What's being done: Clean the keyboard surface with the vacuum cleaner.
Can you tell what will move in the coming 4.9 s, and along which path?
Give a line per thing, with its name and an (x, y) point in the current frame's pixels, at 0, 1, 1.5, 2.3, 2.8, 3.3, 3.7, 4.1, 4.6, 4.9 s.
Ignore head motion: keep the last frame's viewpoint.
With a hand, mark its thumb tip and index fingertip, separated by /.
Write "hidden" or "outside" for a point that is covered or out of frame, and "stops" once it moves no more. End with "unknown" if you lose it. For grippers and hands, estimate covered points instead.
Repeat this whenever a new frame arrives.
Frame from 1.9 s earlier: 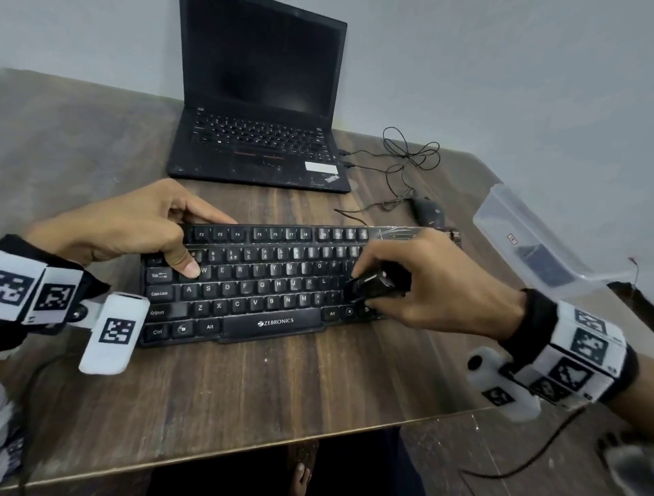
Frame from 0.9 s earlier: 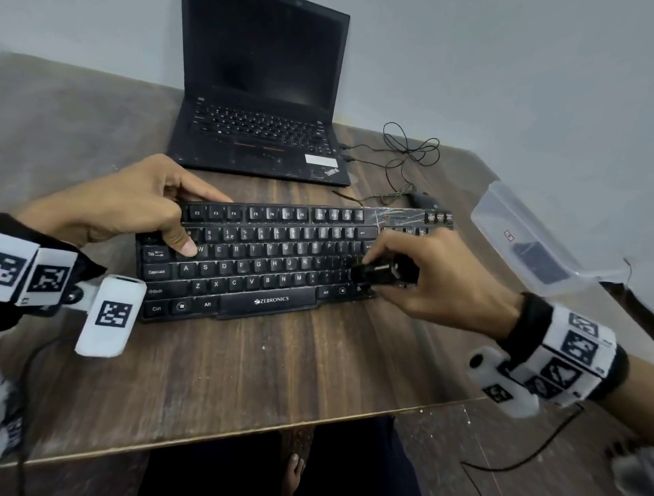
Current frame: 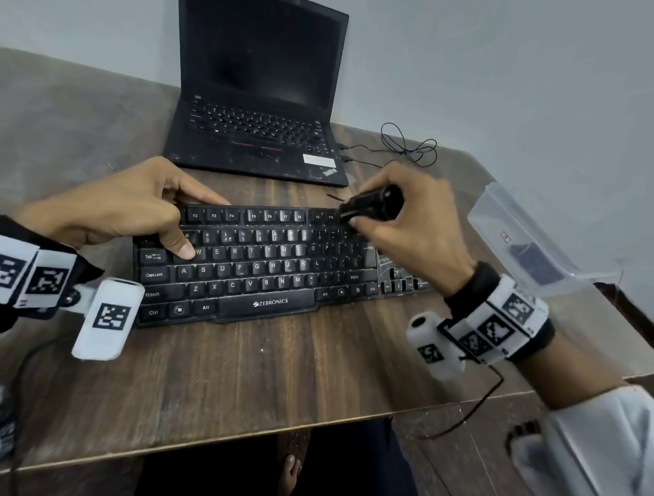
black computer keyboard: (298, 259) (300, 260) (299, 261) (297, 259) (298, 258) (301, 261) (299, 260) (302, 263) (282, 284) (280, 293)
small black handheld vacuum cleaner: (372, 206) (383, 228) (379, 284) (404, 269) (400, 258) (400, 217) (387, 203) (420, 198) (388, 226) (366, 242)
left hand: (189, 254)/(239, 212) (193, 264)/(240, 212) (190, 268)/(239, 212) (192, 264)/(240, 214) (188, 257)/(236, 217) (190, 257)/(241, 213) (188, 258)/(240, 214) (155, 259)/(227, 202) (154, 264)/(216, 235) (248, 290)/(234, 265)
right hand: (356, 215)/(363, 194) (365, 240)/(374, 220) (371, 294)/(371, 274) (389, 279)/(399, 263) (383, 266)/(393, 250) (385, 227)/(389, 210) (370, 215)/(376, 200) (410, 199)/(407, 186) (378, 226)/(384, 215) (357, 240)/(357, 232)

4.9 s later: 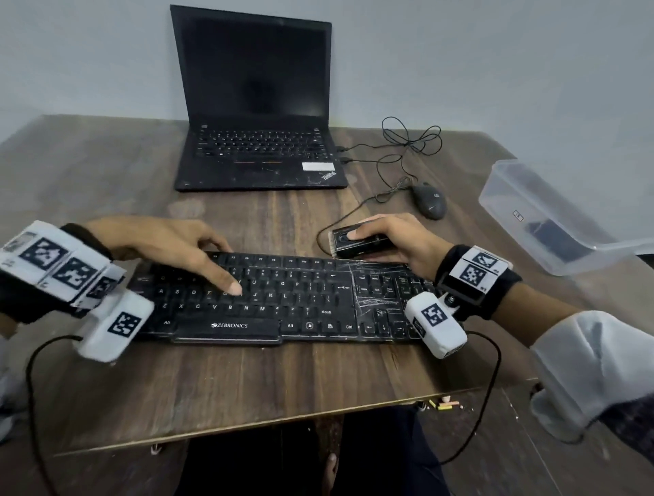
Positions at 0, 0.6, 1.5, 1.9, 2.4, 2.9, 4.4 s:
black computer keyboard: (278, 297) (285, 295) (258, 281) (245, 263) (232, 265) (223, 269) (226, 270)
small black handheld vacuum cleaner: (361, 239) (408, 251) (375, 228) (359, 230) (349, 239) (345, 228) (339, 233)
left hand: (240, 296)/(234, 275) (314, 352)/(323, 261) (309, 343)/(309, 234) (299, 310)/(309, 208) (294, 303)/(306, 206) (292, 304)/(301, 209) (296, 300)/(304, 203)
right hand: (351, 239)/(352, 231) (394, 263)/(402, 239) (361, 244)/(369, 230) (346, 241)/(352, 220) (338, 248)/(350, 233) (333, 234)/(348, 222) (330, 243)/(347, 231)

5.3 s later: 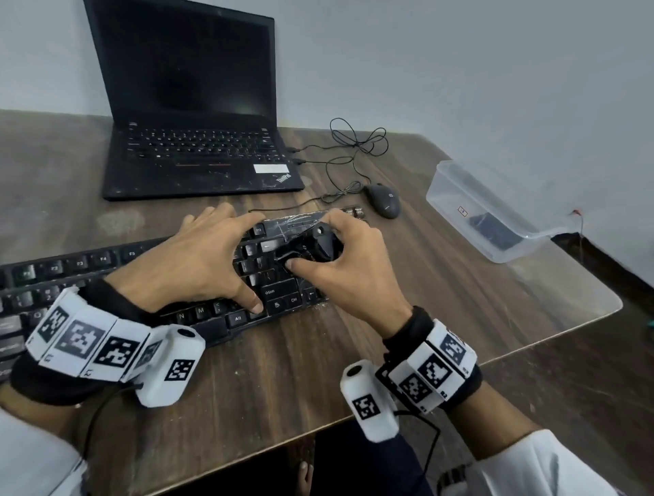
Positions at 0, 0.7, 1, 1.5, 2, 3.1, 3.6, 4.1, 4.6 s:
small black handheld vacuum cleaner: (311, 245) (358, 265) (356, 261) (354, 262) (323, 286) (349, 260) (372, 203) (370, 197) (379, 191)
right hand: (298, 260)/(319, 250) (339, 279)/(358, 265) (337, 276)/(360, 263) (335, 271)/(357, 262) (307, 299)/(329, 284) (337, 271)/(356, 255) (353, 215)/(376, 206) (350, 209)/(371, 198) (360, 199)/(380, 190)

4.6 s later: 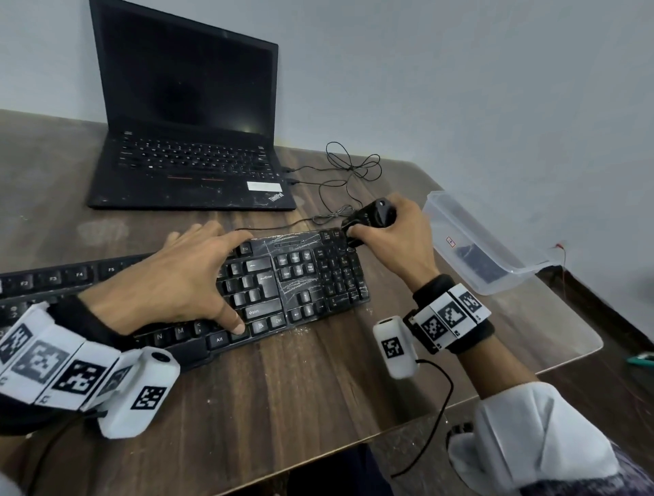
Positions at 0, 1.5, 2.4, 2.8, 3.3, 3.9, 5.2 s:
small black handheld vacuum cleaner: (369, 218) (356, 217) (353, 220) (376, 231) (348, 248) (341, 237) (368, 290)
right hand: (350, 225)/(370, 217) (339, 226)/(358, 217) (334, 229)/(357, 221) (358, 237)/(378, 229) (330, 261)/(350, 249) (322, 251)/(342, 236) (355, 305)/(377, 289)

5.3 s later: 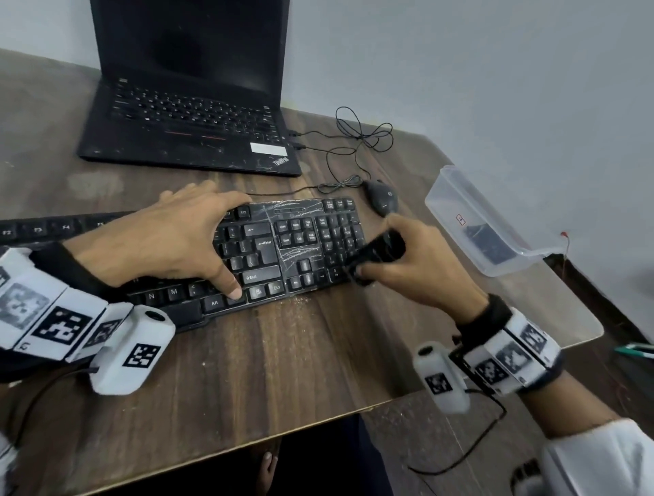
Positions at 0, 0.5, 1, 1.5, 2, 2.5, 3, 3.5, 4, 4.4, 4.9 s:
small black handheld vacuum cleaner: (375, 254) (379, 242) (382, 261) (385, 250) (379, 204) (381, 214) (370, 197) (386, 239) (352, 248) (364, 252) (400, 245)
right hand: (358, 270)/(382, 254) (364, 255)/(386, 240) (366, 276)/(388, 260) (370, 265)/(391, 250) (361, 215)/(384, 203) (362, 226)/(386, 213) (353, 206)/(375, 194) (375, 252)/(390, 235) (335, 261)/(359, 245) (350, 261)/(375, 250) (384, 250)/(406, 241)

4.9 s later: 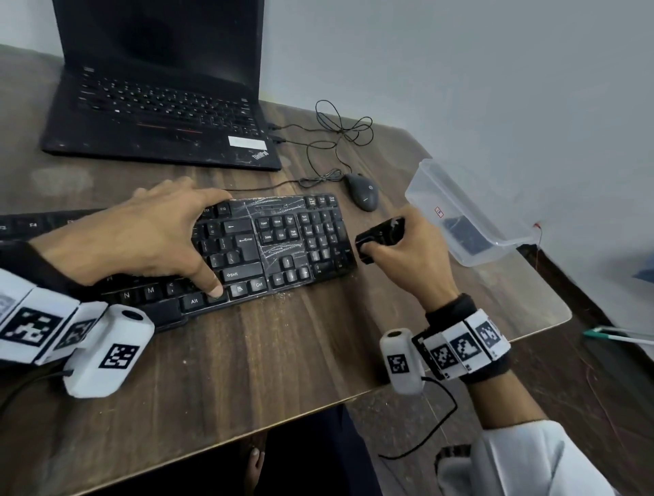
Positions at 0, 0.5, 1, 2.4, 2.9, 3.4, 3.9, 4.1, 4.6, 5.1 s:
black computer keyboard: (160, 264) (161, 264) (160, 264) (157, 263) (156, 267) (156, 265) (155, 266) (155, 266) (162, 263) (192, 272)
small black handheld vacuum cleaner: (380, 237) (345, 248) (333, 229) (353, 181) (342, 201) (338, 223) (347, 248) (259, 279) (338, 238) (341, 235)
left hand: (225, 300)/(230, 192) (226, 302)/(230, 195) (226, 302)/(228, 195) (225, 300)/(228, 193) (225, 298)/(227, 192) (223, 299)/(227, 197) (224, 300)/(227, 197) (224, 299)/(229, 199) (233, 293)/(231, 185) (252, 302)/(258, 240)
right hand: (365, 243)/(386, 234) (332, 255)/(355, 244) (318, 240)/(340, 227) (339, 187)/(358, 173) (326, 210)/(343, 194) (324, 232)/(344, 218) (331, 254)/(354, 246) (249, 292)/(271, 271) (318, 248)/(339, 230) (329, 254)/(338, 236)

